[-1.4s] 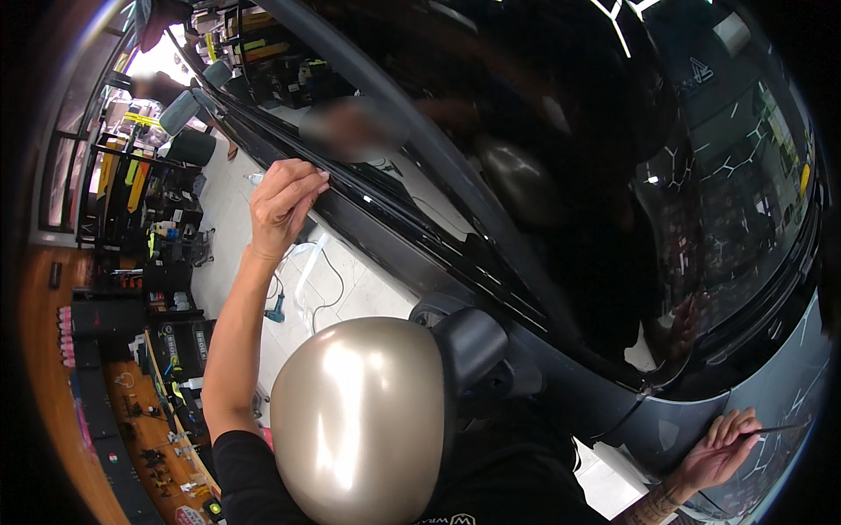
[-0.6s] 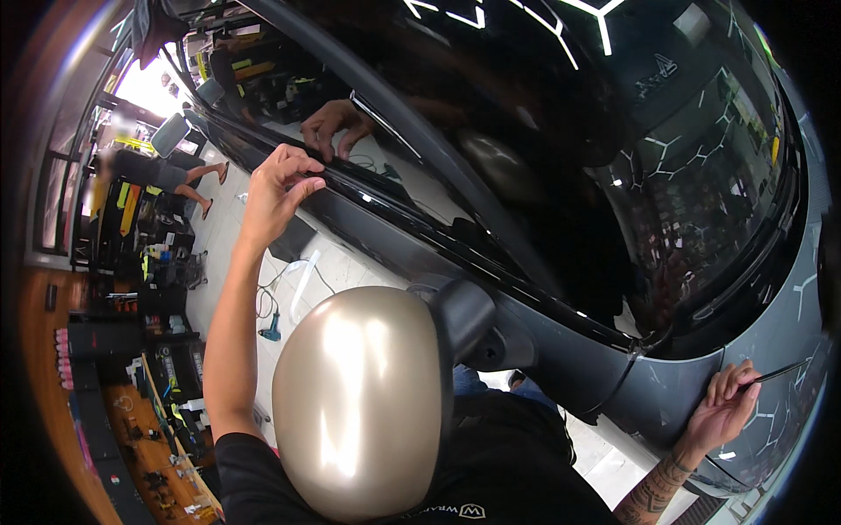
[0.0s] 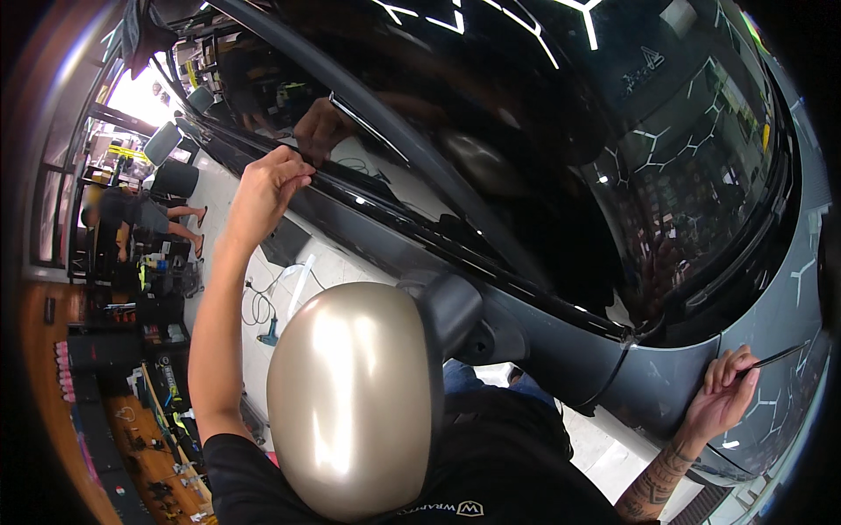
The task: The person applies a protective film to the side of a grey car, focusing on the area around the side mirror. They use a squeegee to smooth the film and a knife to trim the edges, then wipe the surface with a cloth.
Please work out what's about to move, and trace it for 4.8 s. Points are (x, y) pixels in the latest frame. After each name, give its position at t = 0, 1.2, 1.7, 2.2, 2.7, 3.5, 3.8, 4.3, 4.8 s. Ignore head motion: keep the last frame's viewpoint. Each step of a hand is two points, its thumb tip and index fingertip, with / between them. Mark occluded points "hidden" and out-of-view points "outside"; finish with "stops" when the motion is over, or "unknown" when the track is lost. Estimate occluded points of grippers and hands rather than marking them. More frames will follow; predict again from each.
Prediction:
left hand: (306, 179)/(308, 170) (300, 185)/(304, 176) (304, 188)/(306, 177) (306, 187)/(309, 177) (304, 180)/(303, 172) (305, 186)/(307, 176) (310, 183)/(307, 178) (299, 178)/(299, 165) (309, 157)/(307, 163)

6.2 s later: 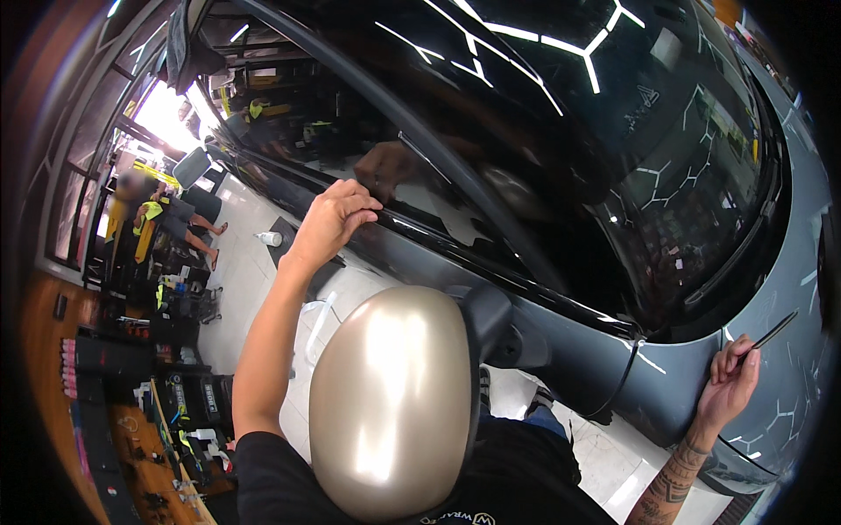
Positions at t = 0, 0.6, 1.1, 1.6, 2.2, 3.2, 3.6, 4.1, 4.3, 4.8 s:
slim metal utility knife: (771, 332) (771, 332) (773, 338) (774, 335) (773, 333) (764, 314) stops
left hand: (375, 216)/(376, 205) (366, 197)/(364, 196) (336, 204)/(332, 192) (348, 201)/(342, 203) (373, 177)/(375, 192) (381, 208)/(380, 221) (383, 209)/(370, 221) (373, 199)/(375, 218) (395, 224)/(383, 240) (382, 230)/(387, 237)

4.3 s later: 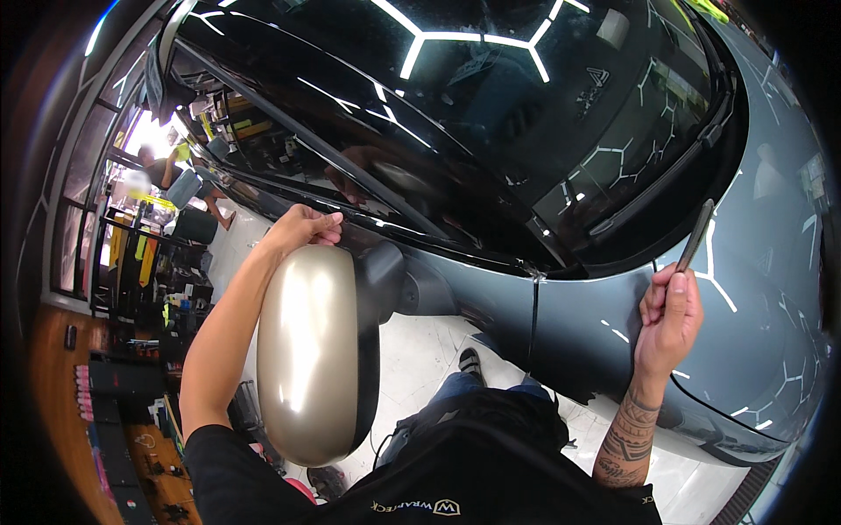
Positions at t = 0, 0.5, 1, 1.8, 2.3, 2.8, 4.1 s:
slim metal utility knife: (694, 238) (693, 236) (693, 235) (694, 235) (697, 238) (702, 245) (705, 256)
left hand: (339, 214)/(333, 229) (332, 221)/(337, 226) (299, 201)/(301, 205) (277, 186)/(283, 190) (257, 233)/(263, 243) (275, 287)/(273, 289) (342, 215)/(344, 208)

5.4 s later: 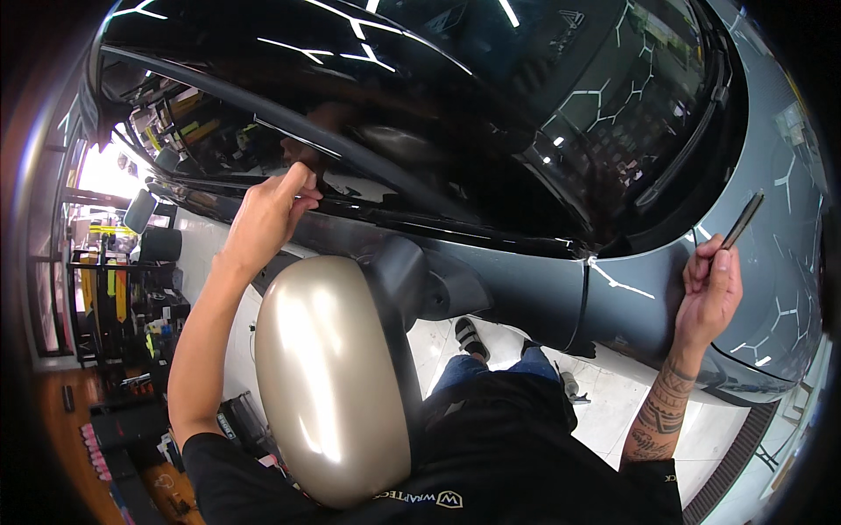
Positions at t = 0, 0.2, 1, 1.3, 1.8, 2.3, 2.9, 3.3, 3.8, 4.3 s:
slim metal utility knife: (741, 223) (742, 223) (741, 224) (743, 224) (740, 223) (737, 222) outside (347, 523) (290, 470) hidden
small scrap of clear film: hidden hidden hidden (305, 190) (329, 187) hidden hidden hidden hidden hidden
left hand: (305, 201)/(304, 185) (304, 205)/(307, 192) (300, 199)/(298, 187) (298, 202)/(303, 188) (331, 203)/(328, 194) (201, 314)/(216, 324) (340, 447)/(326, 441) (313, 420)/(316, 419) (285, 414)/(291, 413) (323, 448)/(314, 439)

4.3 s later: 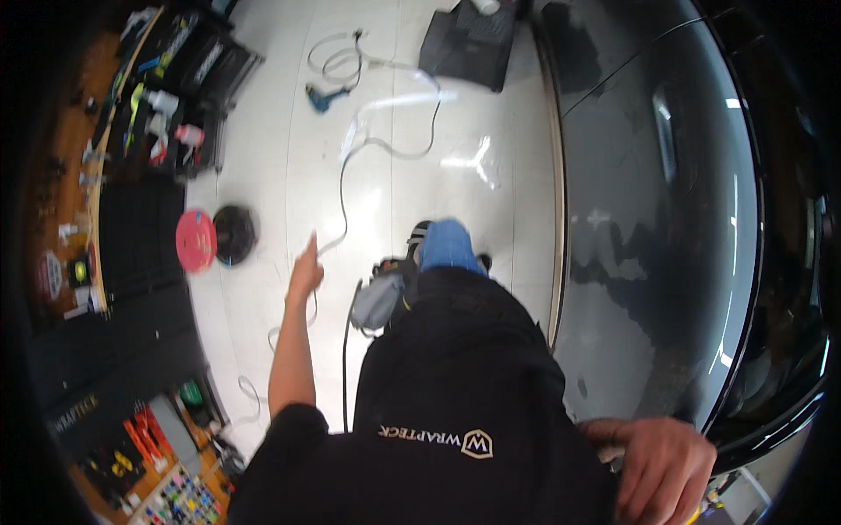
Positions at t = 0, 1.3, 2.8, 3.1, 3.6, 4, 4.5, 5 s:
left hand: (321, 258)/(321, 236) (556, 141)/(552, 136) (733, 395)/(736, 396) (733, 400)/(735, 398) (737, 397)/(741, 396) (750, 384)/(753, 390) (755, 364)/(754, 367) (767, 356)/(763, 364)
right hand: outside (750, 392)/(741, 373) (726, 418)/(723, 423) (726, 415)/(726, 415) (730, 411)/(731, 412) (737, 411)/(740, 412) (745, 412)/(748, 411) (749, 411)/(751, 407)

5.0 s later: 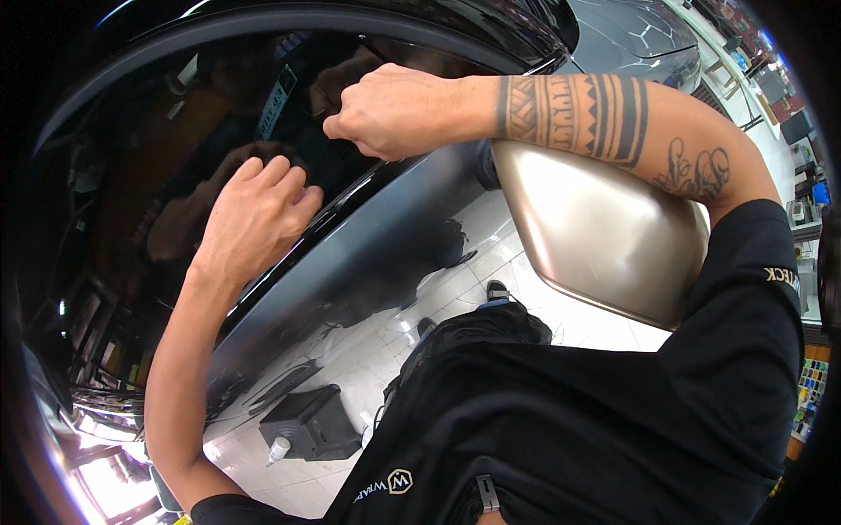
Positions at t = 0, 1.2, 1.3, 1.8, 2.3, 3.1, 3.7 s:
thin strip of clear film: hidden (496, 26) (490, 15) outside outside (511, 24) (665, 48)
left hand: (291, 206)/(302, 192) (420, 129)/(427, 121) (432, 103)/(439, 95) (503, 46)/(491, 38) (510, 21)/(504, 30) outside (347, 233)/(338, 185)
right hand: (358, 132)/(350, 126) outside outside outside outside (511, 55)/(507, 43) (668, 44)/(668, 62)

